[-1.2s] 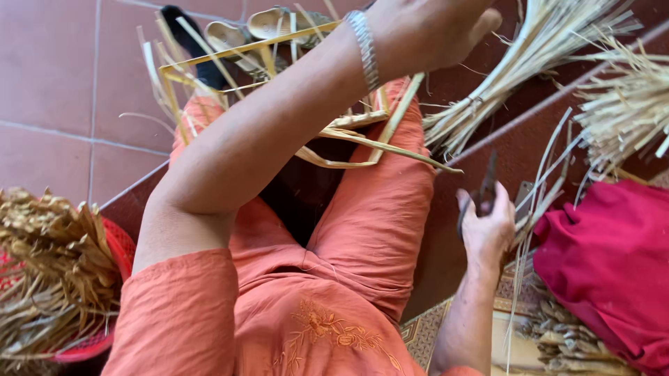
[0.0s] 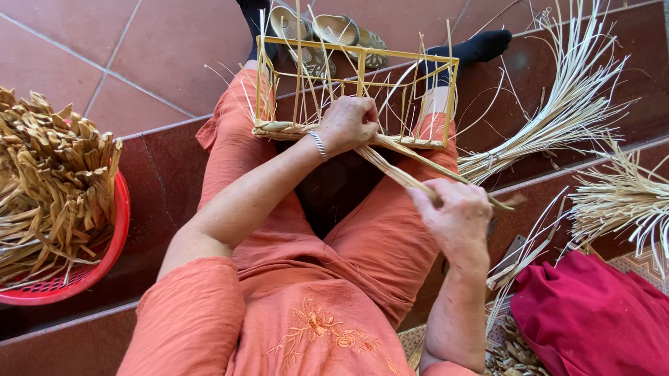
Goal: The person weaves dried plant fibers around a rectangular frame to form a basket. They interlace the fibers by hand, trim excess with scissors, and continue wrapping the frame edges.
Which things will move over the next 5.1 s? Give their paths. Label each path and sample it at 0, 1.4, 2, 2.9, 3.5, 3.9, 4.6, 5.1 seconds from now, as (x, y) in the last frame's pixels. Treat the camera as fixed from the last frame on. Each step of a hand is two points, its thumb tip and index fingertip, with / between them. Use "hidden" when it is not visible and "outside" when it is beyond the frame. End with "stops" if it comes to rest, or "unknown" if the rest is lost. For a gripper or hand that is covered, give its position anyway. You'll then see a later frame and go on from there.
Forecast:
thick dried fiber weaving strands: (408, 172) (405, 155) (405, 169) (438, 166) (439, 164) (438, 168) (431, 167) (465, 161)
left hand: (374, 122)/(373, 122) (366, 138)/(369, 130) (365, 123)/(361, 105) (370, 155)/(390, 133) (382, 140)/(386, 128) (381, 130)/(377, 123) (387, 131)/(396, 124) (391, 164)/(397, 146)
right hand: (412, 189)/(425, 188) (406, 139)/(417, 134) (385, 142)/(397, 146) (401, 147)/(402, 140) (402, 142)/(411, 141) (388, 140)/(405, 152) (408, 167)/(420, 161) (420, 143)/(425, 141)

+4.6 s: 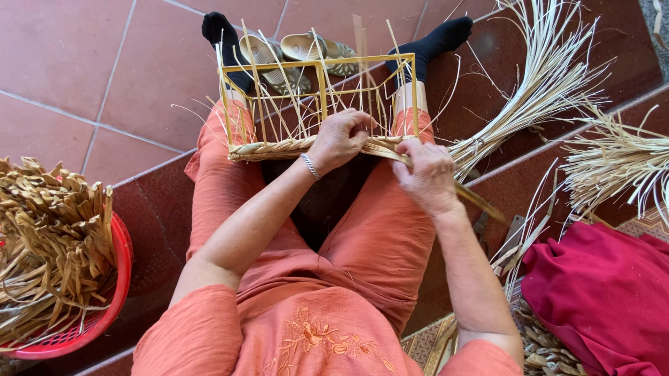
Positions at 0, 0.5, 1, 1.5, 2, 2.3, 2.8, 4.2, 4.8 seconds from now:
thick dried fiber weaving strands: (413, 159) (443, 147) (432, 146) (404, 152) (417, 147) (414, 141) (421, 155) (464, 153) (443, 155)
left hand: (364, 131)/(372, 122) (372, 162)/(375, 143) (374, 144)/(371, 138) (374, 127)/(365, 102) (374, 149)/(385, 126) (381, 141)/(390, 136) (395, 142)/(399, 126) (390, 146)/(404, 128) (407, 138)/(412, 120)
right hand: (390, 163)/(401, 154) (394, 137)/(399, 134) (383, 140)/(403, 135) (391, 159)/(404, 148) (414, 142)/(427, 140) (405, 134)/(414, 124) (428, 137)/(422, 134) (428, 141)/(440, 141) (434, 136)/(436, 138)

